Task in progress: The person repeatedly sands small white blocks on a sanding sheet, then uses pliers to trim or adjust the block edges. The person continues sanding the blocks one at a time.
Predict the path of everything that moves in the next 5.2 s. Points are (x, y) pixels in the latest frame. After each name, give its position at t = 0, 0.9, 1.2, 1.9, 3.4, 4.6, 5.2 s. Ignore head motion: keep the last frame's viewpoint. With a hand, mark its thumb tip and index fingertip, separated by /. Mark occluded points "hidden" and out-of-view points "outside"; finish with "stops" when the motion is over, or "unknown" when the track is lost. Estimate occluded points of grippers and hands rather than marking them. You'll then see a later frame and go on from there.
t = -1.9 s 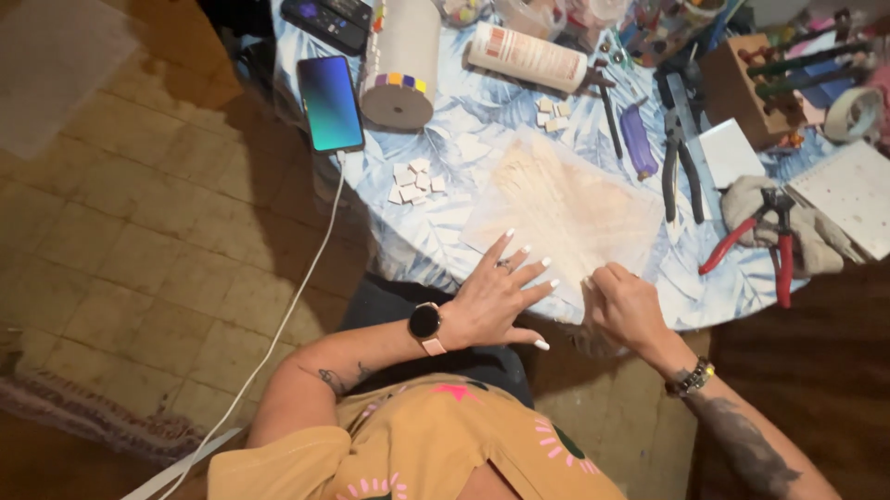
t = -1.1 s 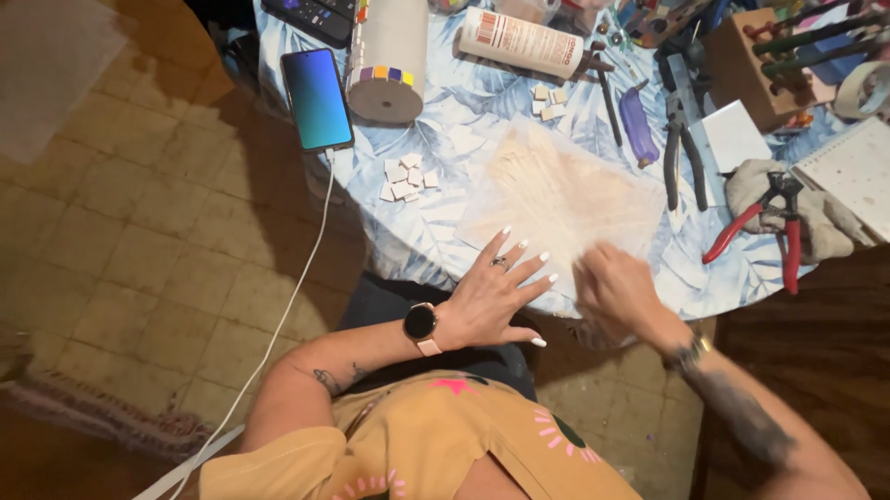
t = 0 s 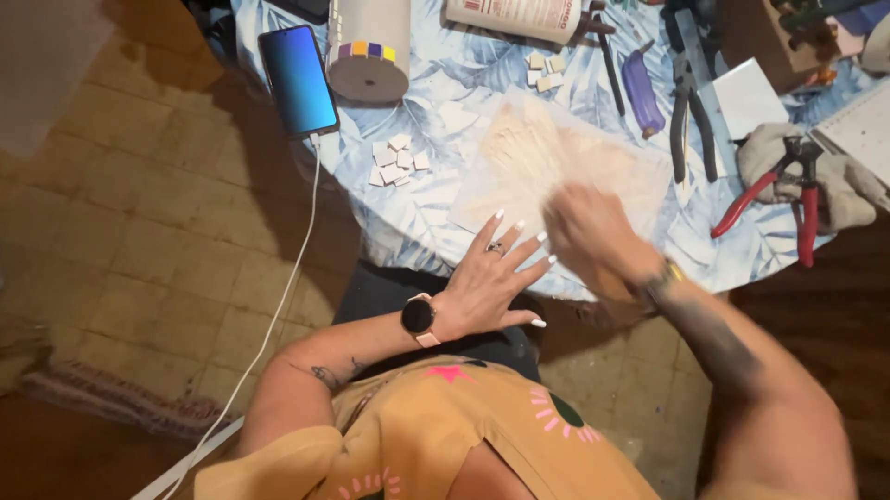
small white square tile: hidden hidden (566, 210) (547, 210) hidden (562, 259) (572, 263)
left hand: (538, 321)/(550, 259) (545, 316)/(556, 259) (556, 249)/(558, 191) (548, 232)/(554, 193) (527, 311)/(553, 258) (561, 270)/(565, 250) (566, 290)/(566, 262)
right hand: (553, 221)/(561, 214) (607, 267)/(616, 266) (576, 210)/(561, 226) (556, 210)/(546, 235) (513, 141)/(527, 149) (570, 264)/(561, 287) (582, 257)/(576, 271)

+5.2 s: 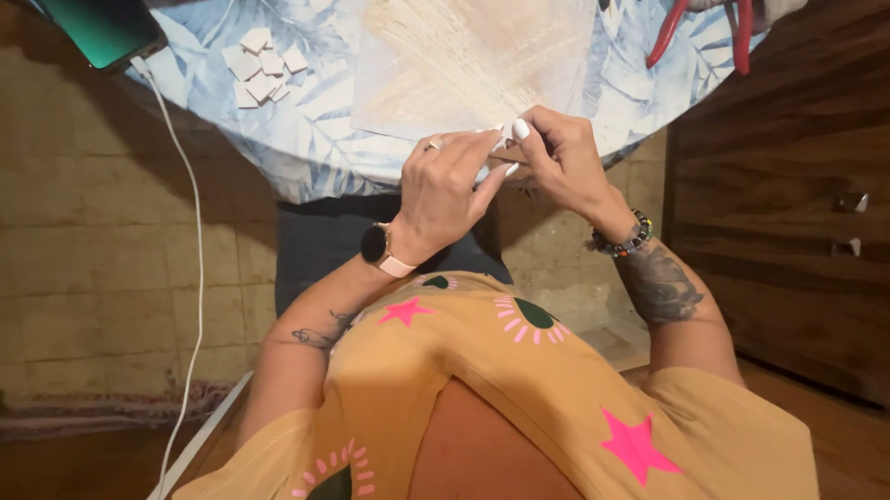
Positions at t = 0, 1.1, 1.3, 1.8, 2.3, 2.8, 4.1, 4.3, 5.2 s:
small white square tile: (508, 135) hidden hidden hidden (567, 141) (527, 152) (492, 149) (496, 150) hidden
left hand: (508, 169)/(500, 137) (474, 202)/(484, 142) (480, 205)/(484, 143) (490, 183)/(455, 109) (470, 201)/(441, 124) (438, 223)/(412, 149) (484, 159)/(488, 137) (487, 172)/(485, 131) (482, 208)/(479, 145)
right hand: (517, 125)/(515, 144) (445, 38)/(466, 52) (533, 135)/(541, 143) (589, 126)/(583, 151) (577, 139)/(562, 162) (537, 149)/(535, 176) (505, 146)/(494, 163) (499, 146)/(495, 171) unknown

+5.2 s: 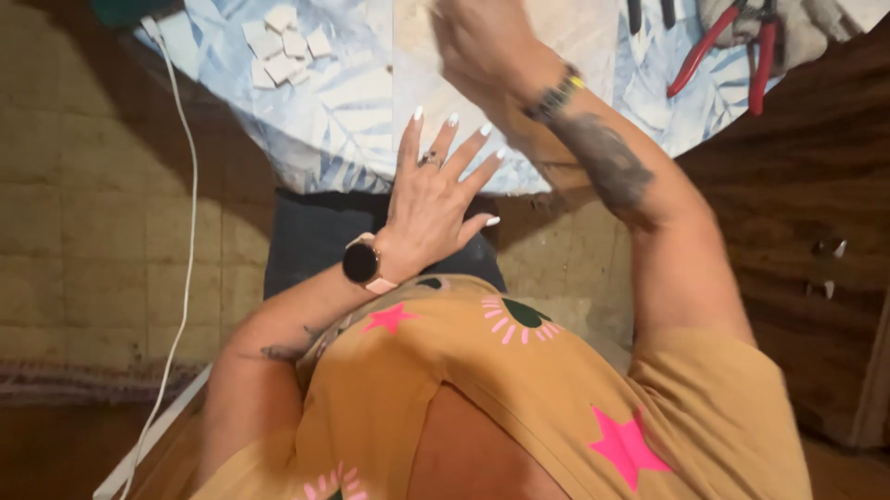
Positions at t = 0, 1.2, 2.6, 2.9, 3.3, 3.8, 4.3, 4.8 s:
small white square tile: hidden (516, 159) hidden hidden hidden (524, 177) hidden hidden
left hand: (492, 220)/(499, 157) (517, 167)/(509, 148) (492, 220)/(497, 153) (488, 220)/(498, 154) (525, 206)/(515, 146) (523, 184)/(530, 161) (505, 198)/(505, 139) (496, 218)/(504, 151)

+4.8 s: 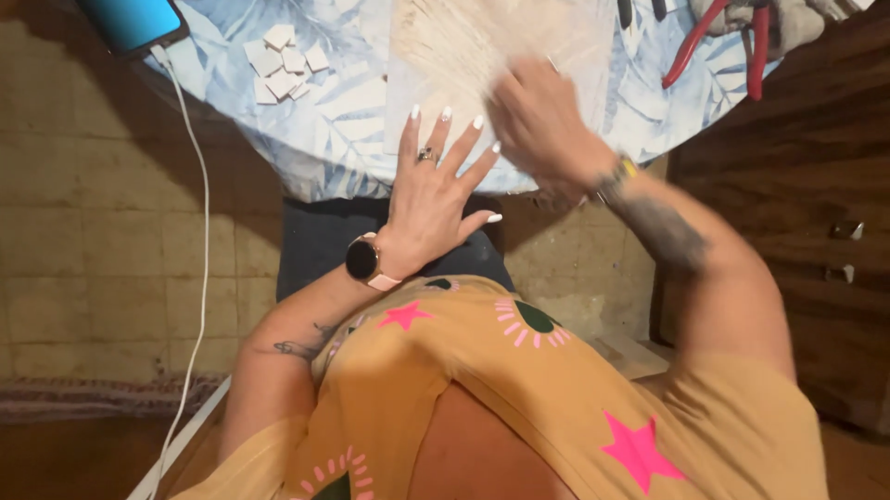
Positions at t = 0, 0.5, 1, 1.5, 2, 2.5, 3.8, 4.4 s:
small white square tile: hidden hidden hidden (516, 163) (493, 178) (487, 177) (477, 181) (474, 182)
left hand: (493, 218)/(496, 152) (486, 219)/(493, 147) (485, 215)/(491, 147) (502, 194)/(507, 143) (500, 176)/(508, 186) (470, 176)/(511, 172) (451, 168)/(491, 175) (438, 167)/(484, 170)
right hand: (494, 95)/(507, 103) (533, 148)/(550, 159) unknown

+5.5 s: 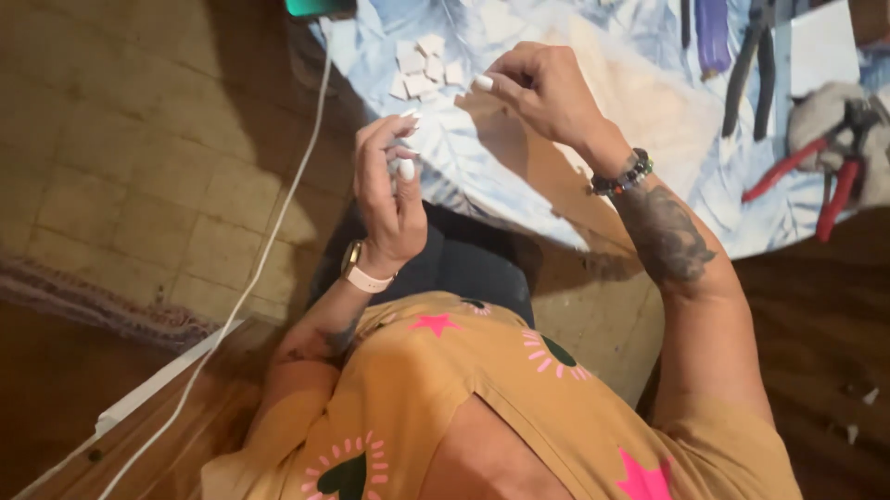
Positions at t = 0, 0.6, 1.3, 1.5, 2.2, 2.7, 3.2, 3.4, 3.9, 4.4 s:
small white square tile: hidden hidden hidden hidden (581, 127) hidden hidden hidden (766, 253) (768, 269)
red-handled nipper pliers: (841, 142) (841, 142) (841, 142) (841, 142) (841, 142) (841, 142) outside (849, 241) (768, 293) (768, 310)
left hand: (404, 167)/(412, 122) (440, 142)/(449, 106) (481, 119)/(490, 88) (502, 69)/(517, 40) (592, 141)/(596, 116) (597, 172)/(610, 159) (644, 147)/(651, 130) (708, 161)/(711, 154) (769, 248)/(766, 243) (767, 262)/(768, 260)
right hand: (483, 78)/(490, 89) (579, 14)/(575, 10) outside (551, 42)/(574, 18) (669, 167)/(699, 139) (779, 155)/(879, 176) (843, 192)/(876, 181) (829, 248)/(839, 228) (780, 328)/(786, 303) (772, 349)/(784, 316)

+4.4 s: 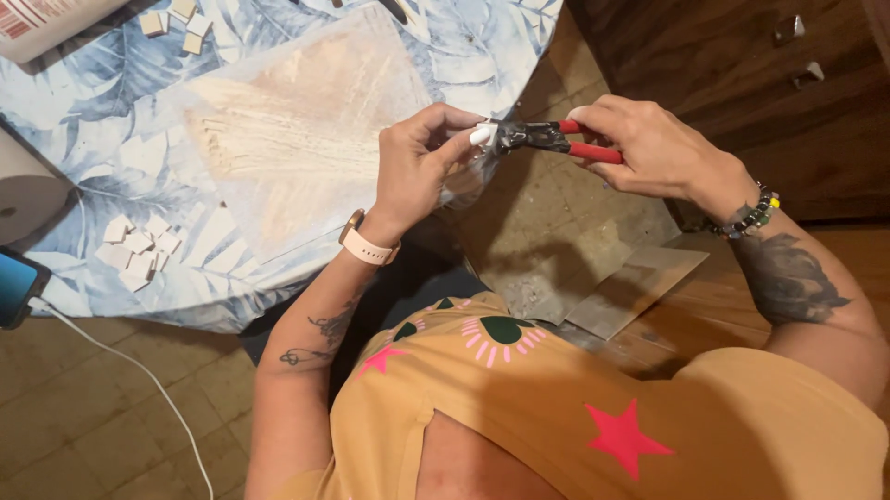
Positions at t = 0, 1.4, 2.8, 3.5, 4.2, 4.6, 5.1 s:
small white square tile: (487, 135) (532, 144) stops
red-handled nipper pliers: (553, 137) (587, 150) stops
left hand: (478, 132)/(480, 128) (524, 141)/(530, 128) stops
right hand: (588, 162)/(569, 128) (604, 175)/(605, 144) (598, 179)/(595, 149) (596, 177)/(595, 152) (594, 181)/(593, 149) (593, 182)/(591, 150) (597, 178)/(599, 156)

